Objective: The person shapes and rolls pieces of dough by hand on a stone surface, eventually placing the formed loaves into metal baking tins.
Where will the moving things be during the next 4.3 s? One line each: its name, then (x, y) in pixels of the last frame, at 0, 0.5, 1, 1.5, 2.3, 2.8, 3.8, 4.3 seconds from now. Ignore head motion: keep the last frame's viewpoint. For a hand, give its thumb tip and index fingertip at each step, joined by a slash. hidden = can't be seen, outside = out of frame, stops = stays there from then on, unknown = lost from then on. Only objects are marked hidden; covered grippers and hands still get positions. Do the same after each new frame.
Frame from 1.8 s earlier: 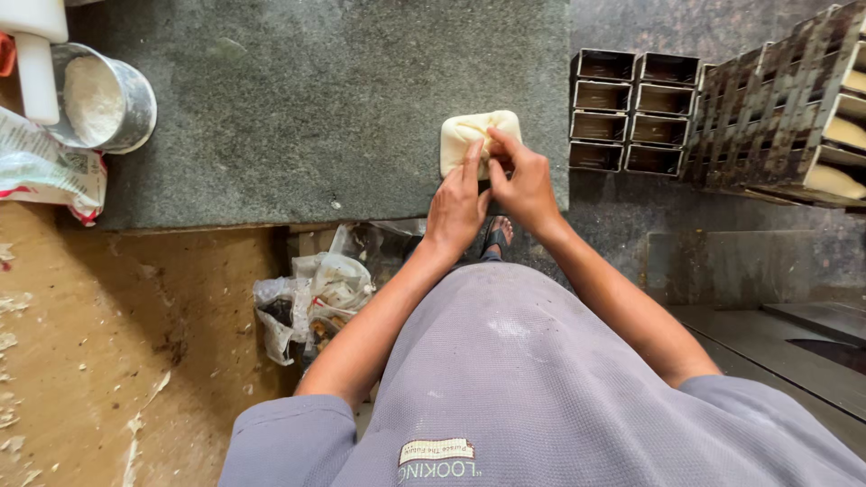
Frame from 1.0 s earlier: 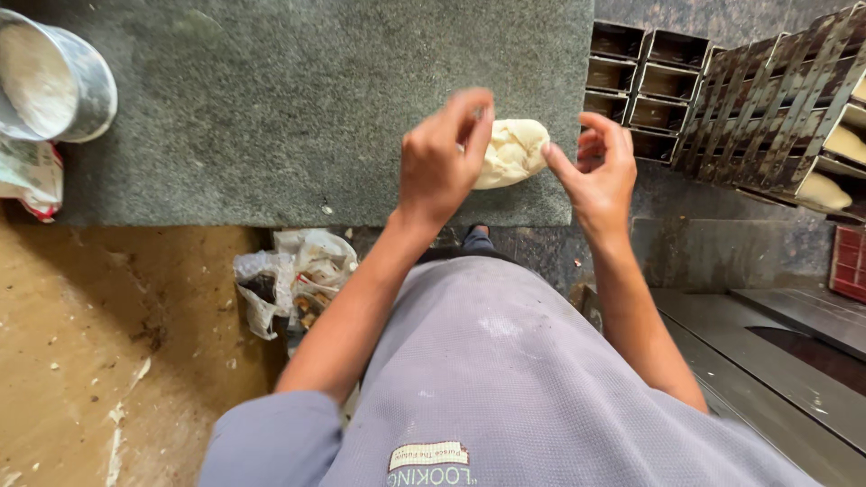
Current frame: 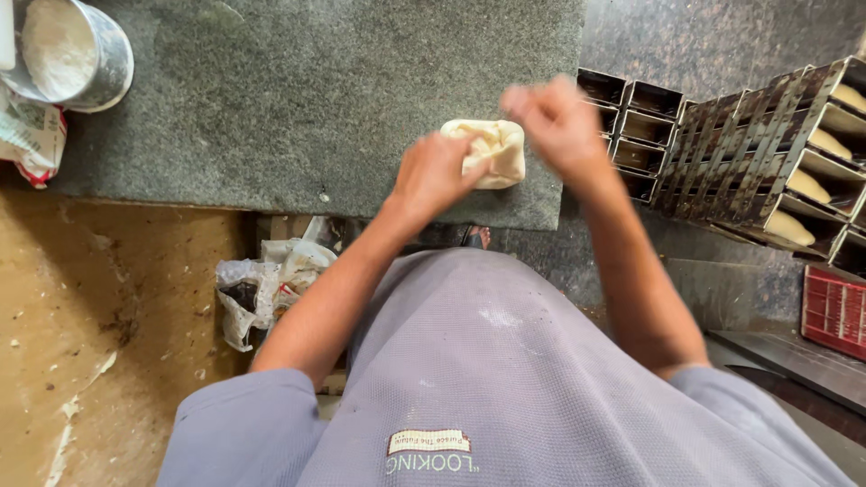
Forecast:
pale dough piece: (487, 152) (481, 155) (482, 157) (479, 147) (483, 149) (492, 153) (476, 142) (466, 166)
left hand: (492, 162)/(485, 136) (501, 104)/(502, 81) (493, 131)/(488, 120) (485, 159)/(484, 143) (491, 187)/(481, 173) (506, 98)/(497, 68) (479, 172)/(474, 131) (479, 147)/(468, 136)
right hand: (507, 101)/(519, 110) (500, 100)/(506, 86) (478, 121)/(492, 95) (480, 146)/(495, 145) (490, 157)/(483, 173) (504, 96)/(514, 78) (468, 172)/(488, 124) (481, 145)/(488, 149)

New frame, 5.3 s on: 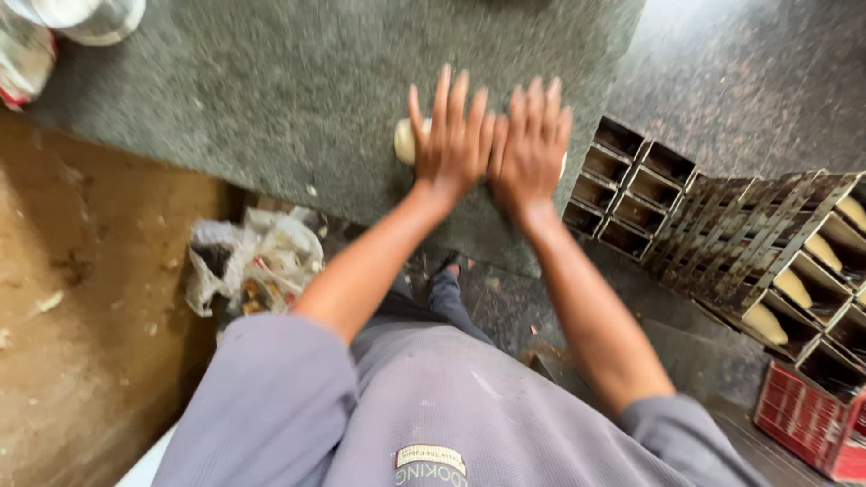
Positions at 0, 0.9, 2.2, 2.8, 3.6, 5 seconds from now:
pale dough piece: (480, 152) (483, 199) (422, 196) (448, 240) (831, 353) (814, 358)
left hand: (491, 121)/(480, 90) (480, 191)/(466, 176) (399, 215)/(346, 153) (407, 243)/(405, 213) (810, 350)/(822, 327) (687, 280)/(689, 237)
right hand: (500, 121)/(522, 86) (485, 192)/(497, 180) (449, 221)/(493, 174) (501, 276)/(505, 260) outside (670, 286)/(680, 272)

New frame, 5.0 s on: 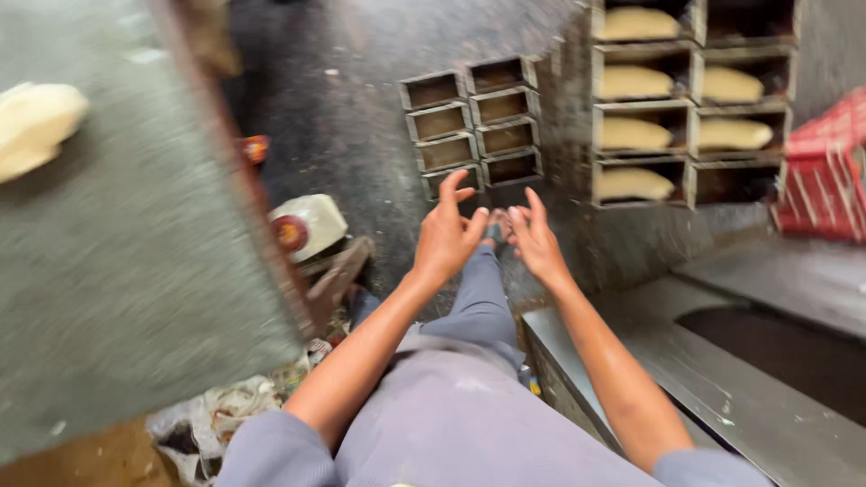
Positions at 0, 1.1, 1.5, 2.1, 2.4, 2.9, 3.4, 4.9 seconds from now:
pale dough piece: (34, 126) (129, 100) (176, 99) (149, 256) (129, 300) (194, 277) (107, 126) (242, 250)
left hand: (482, 212)/(459, 169) (177, 88)/(111, 62) (218, 81)/(212, 78) (174, 216)/(151, 179) (125, 246)/(141, 227) (227, 247)/(195, 210) (211, 262)/(171, 255) (303, 231)/(283, 200)
right hand: (516, 215)/(531, 192) (245, 86)/(257, 61) (233, 91)/(234, 68) (204, 218)/(203, 166) (159, 271)/(171, 193) (241, 180)/(215, 201) (247, 154)/(254, 132) (285, 253)/(297, 202)

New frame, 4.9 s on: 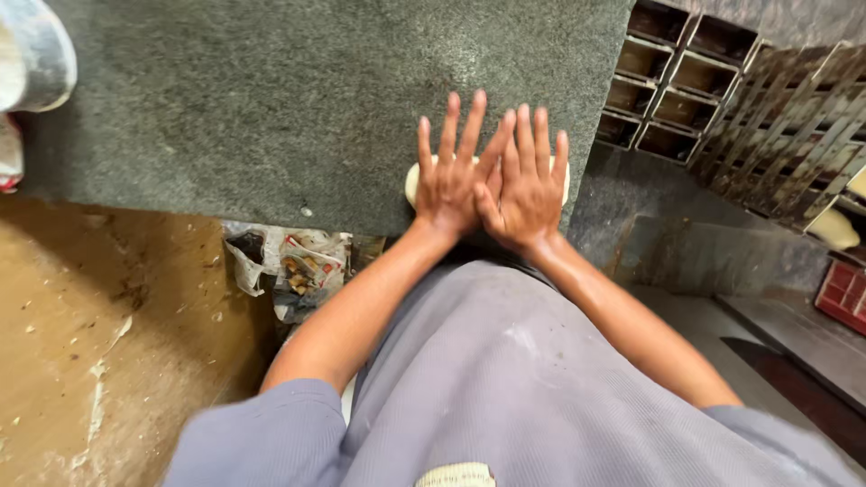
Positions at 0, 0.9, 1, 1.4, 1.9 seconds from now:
pale dough piece: (487, 183) (462, 167) (459, 171) (452, 183) (452, 171)
left hand: (499, 158)/(507, 115) (420, 179)/(390, 174) (422, 176)/(400, 171) (442, 214)/(419, 188) (456, 213)/(453, 165)
right hand: (476, 181)/(512, 120) (519, 163)/(535, 156) (506, 172)/(518, 168) (509, 190)/(511, 171) (465, 194)/(467, 176)

